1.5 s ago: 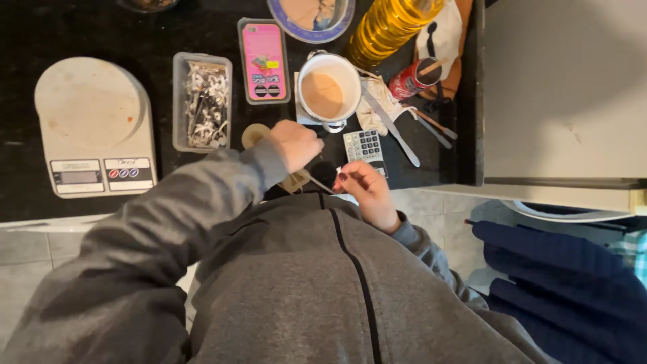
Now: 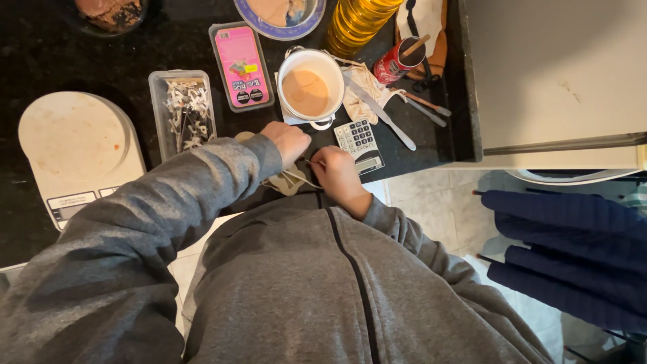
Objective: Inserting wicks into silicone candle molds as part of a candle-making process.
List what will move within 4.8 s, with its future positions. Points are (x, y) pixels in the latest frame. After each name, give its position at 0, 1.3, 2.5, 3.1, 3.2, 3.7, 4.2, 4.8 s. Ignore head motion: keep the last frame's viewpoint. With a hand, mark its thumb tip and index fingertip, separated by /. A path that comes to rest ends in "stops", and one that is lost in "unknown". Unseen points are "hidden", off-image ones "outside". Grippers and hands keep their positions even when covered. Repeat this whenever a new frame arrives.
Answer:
white candle wick string: (306, 180) (249, 181) (264, 167) (243, 187) (239, 190) (234, 188) (235, 188) (224, 192)
left hand: (296, 150)/(293, 151) (221, 170)/(222, 159) (217, 177)/(218, 173) (220, 187)/(221, 169) (217, 188)/(220, 167) (224, 189)/(228, 184) (231, 194)/(230, 183) (216, 196)/(213, 188)
right hand: (313, 163)/(315, 161) (239, 160)/(232, 156) (269, 142)/(269, 139) (249, 179)/(248, 170) (248, 185)/(248, 167) (241, 199)/(238, 178) (243, 189)/(244, 184) (231, 200)/(232, 194)

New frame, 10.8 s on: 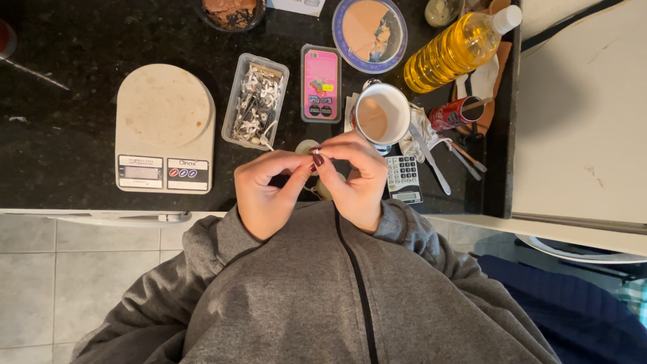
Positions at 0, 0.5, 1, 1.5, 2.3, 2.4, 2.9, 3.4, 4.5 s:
white candle wick string: (315, 152) (315, 151) (315, 152) (315, 152) (313, 154) (312, 154) (315, 151) (312, 153) (315, 177)
right hand: (320, 157)/(321, 151) (319, 156)/(322, 151) (319, 153)/(323, 150) (317, 157)/(320, 151) (316, 163)/(321, 151) (317, 162)/(331, 147) (322, 158)/(343, 144) (311, 163)/(332, 149) (326, 147)/(309, 150)

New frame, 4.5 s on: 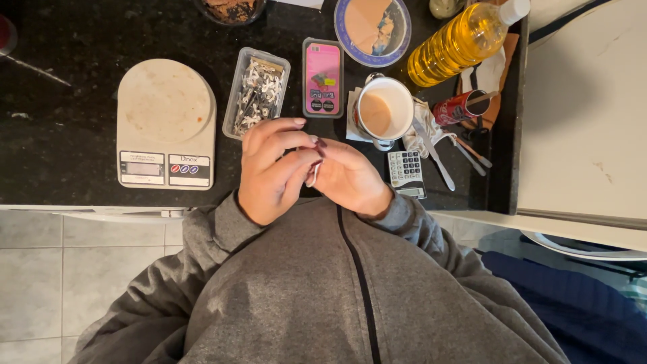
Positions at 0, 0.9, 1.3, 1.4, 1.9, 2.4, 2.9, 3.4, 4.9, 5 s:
translucent cream silicone candle mold: hidden (315, 150) (312, 149) (309, 146) (307, 151) (304, 156) (305, 159) stops
white candle wick string: (314, 174) (344, 156) (335, 177) (330, 176) (321, 173) (310, 169) (309, 173) (311, 170) stops
left hand: (310, 161)/(313, 154) (303, 160)/(302, 142) (308, 160)/(297, 137) (310, 163)/(295, 138) (301, 152)/(290, 140) (287, 146)/(290, 146) (287, 147)/(292, 152) (289, 150)/(294, 154) (296, 151)/(299, 152) (299, 154)/(299, 150)
right hand: (325, 144)/(309, 147) (373, 123)/(371, 122) (357, 149)/(355, 147) (348, 153)/(345, 149) (332, 155)/(330, 155) (320, 159)/(317, 155) (314, 166)/(314, 163) (315, 166)/(314, 165) (318, 162)/(318, 161) (317, 161)/(318, 160)

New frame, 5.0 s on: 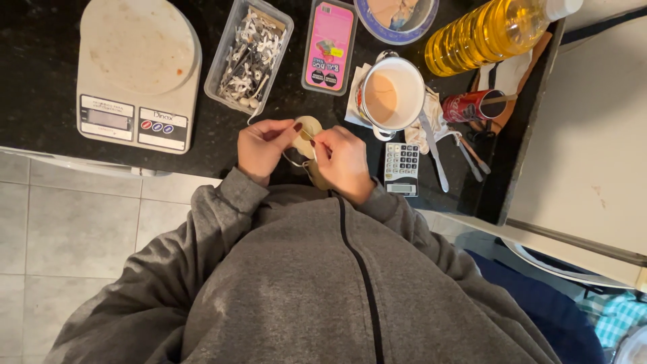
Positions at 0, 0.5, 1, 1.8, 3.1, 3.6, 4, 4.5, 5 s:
translucent cream silicone candle mold: (306, 135) (311, 124) (316, 129) (298, 113) (325, 138) stops
white candle wick string: (313, 148) (316, 155) (322, 156) (316, 157) (341, 156) (340, 158) (344, 156) stops
thin metal needle: (306, 134) hidden hidden hidden (333, 148) stops
left hand: (296, 128)/(295, 123) (310, 143)/(298, 113) (311, 150)/(306, 122) (285, 113)/(279, 95) (301, 127)/(305, 122) (306, 128)/(306, 130) stops
right hand: (316, 141)/(318, 139) (325, 136)/(324, 133) (329, 135)/(328, 132) (338, 145)/(338, 143) (343, 154)/(345, 152) (337, 155)/(340, 155) (338, 153)/(343, 153) stops

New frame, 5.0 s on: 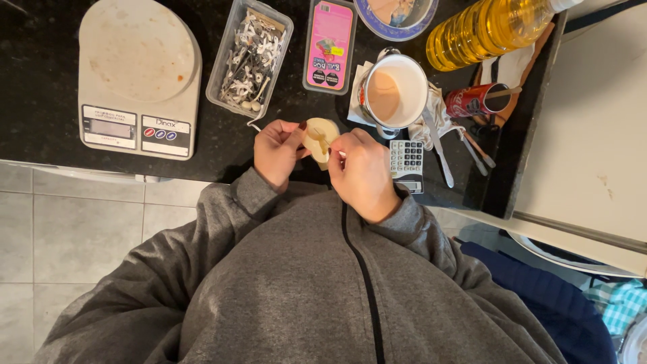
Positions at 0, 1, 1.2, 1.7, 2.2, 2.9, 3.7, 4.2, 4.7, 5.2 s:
white candle wick string: (341, 155) hidden hidden hidden hidden hidden (325, 148) (334, 145) stops
thin metal needle: (325, 147) (324, 136) (322, 135) (314, 125) (305, 116) (304, 113) (310, 103) (311, 103) (315, 114) (316, 105)
left hand: (300, 127)/(303, 130) (306, 133)/(311, 126) (307, 132)/(312, 126) (307, 134)/(312, 126) (307, 134)/(311, 121) (305, 126)/(309, 118) (304, 108)/(308, 106) (305, 105)/(306, 97) (307, 113)/(308, 110) (307, 106)/(308, 87)
right hand: (334, 151)/(338, 149) (335, 137)/(337, 137) (333, 133)/(336, 135) (330, 132)/(332, 132) (324, 124)/(326, 123) (327, 128)/(331, 129) (308, 154)/(326, 96) (318, 154)/(326, 101) stops

